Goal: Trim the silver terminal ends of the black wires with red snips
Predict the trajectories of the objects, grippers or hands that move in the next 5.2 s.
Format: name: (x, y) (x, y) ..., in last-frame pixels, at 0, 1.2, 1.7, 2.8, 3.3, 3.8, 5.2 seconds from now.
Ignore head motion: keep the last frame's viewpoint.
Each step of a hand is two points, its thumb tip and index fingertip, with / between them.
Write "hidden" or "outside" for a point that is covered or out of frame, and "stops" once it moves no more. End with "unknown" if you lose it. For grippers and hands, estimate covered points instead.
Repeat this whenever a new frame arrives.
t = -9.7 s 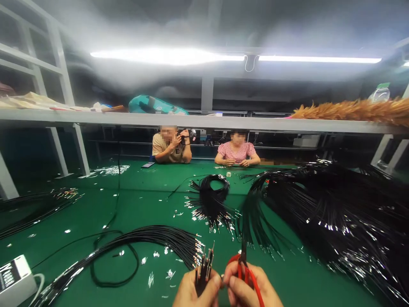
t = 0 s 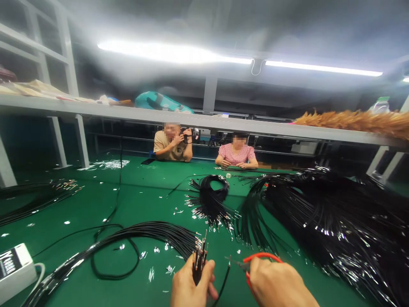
red-handled snips: hidden (257, 271) outside outside outside outside (260, 267)
bunch of black wires with silver ends: (199, 263) (210, 275) (216, 294) (219, 295) (219, 295) (219, 292) (208, 267)
left hand: (214, 258)/(212, 274) (228, 282)/(228, 282) outside outside outside outside (224, 273)/(217, 283)

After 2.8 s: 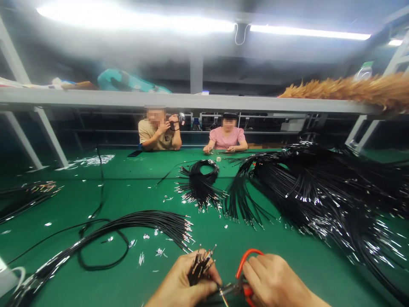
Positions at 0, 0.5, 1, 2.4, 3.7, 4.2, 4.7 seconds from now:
red-handled snips: (243, 284) (243, 282) (242, 281) (240, 238) (219, 227) (218, 229) (220, 231)
bunch of black wires with silver ends: (199, 268) (198, 268) (199, 266) (192, 245) (184, 236) (183, 238) (183, 241)
left hand: (219, 287)/(221, 286) (220, 288)/(219, 287) (220, 285)/(219, 285) (205, 248)/(201, 257) (196, 233)/(199, 242) (197, 239)/(200, 255) (198, 244)/(199, 252)
right hand: (248, 274)/(248, 282) (248, 273)/(252, 283) (248, 271)/(249, 280) (225, 226)/(225, 236) (204, 224)/(205, 238) (202, 230)/(203, 242) (204, 231)/(206, 244)

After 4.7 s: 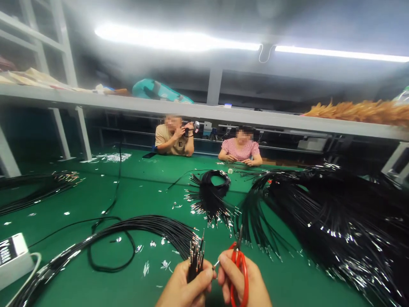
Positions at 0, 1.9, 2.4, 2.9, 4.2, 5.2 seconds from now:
red-handled snips: (238, 256) hidden hidden (238, 259) (233, 271) (222, 275)
left hand: (214, 267)/(212, 276) (207, 259)/(205, 264) (209, 255)/(205, 267) (208, 260)/(208, 283) (213, 269)/(208, 276) (210, 269)/(206, 264)

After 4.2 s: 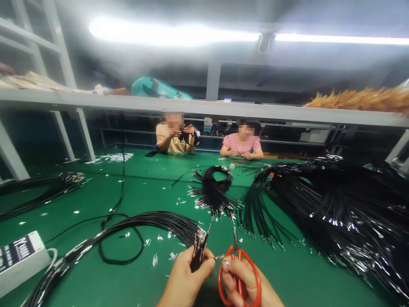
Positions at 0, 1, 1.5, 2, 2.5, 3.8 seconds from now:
red-handled snips: (236, 260) (225, 265) (230, 258) (226, 261) (229, 261) (235, 270)
bunch of black wires with silver ends: (199, 252) (193, 250) (191, 248) (196, 250) stops
left hand: (217, 259)/(212, 265) (214, 259)/(210, 255) (209, 247)/(205, 256) (214, 256)/(208, 262) (216, 256)/(211, 253) (212, 252)/(213, 253)
right hand: (227, 253)/(231, 287) (205, 266)/(212, 273) (213, 258)/(216, 269) (208, 263)/(214, 274) (211, 262)/(214, 273) (230, 273)/(241, 283)

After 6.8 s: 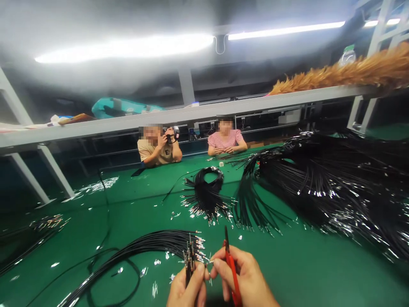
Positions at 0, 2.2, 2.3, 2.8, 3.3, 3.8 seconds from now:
red-handled snips: (229, 258) (229, 273) (236, 257) (227, 294) outside (235, 256)
bunch of black wires with silver ends: (190, 263) (179, 258) (186, 265) (200, 277) (213, 296) (194, 268)
left hand: (205, 265)/(208, 279) (191, 261)/(198, 276) (200, 264)/(207, 283) (221, 287)/outside outside (213, 269)/(211, 278)
right hand: (213, 257)/(213, 268) (226, 276)/(239, 286) (225, 258)/(228, 272) (241, 298)/outside outside (224, 249)/(227, 273)

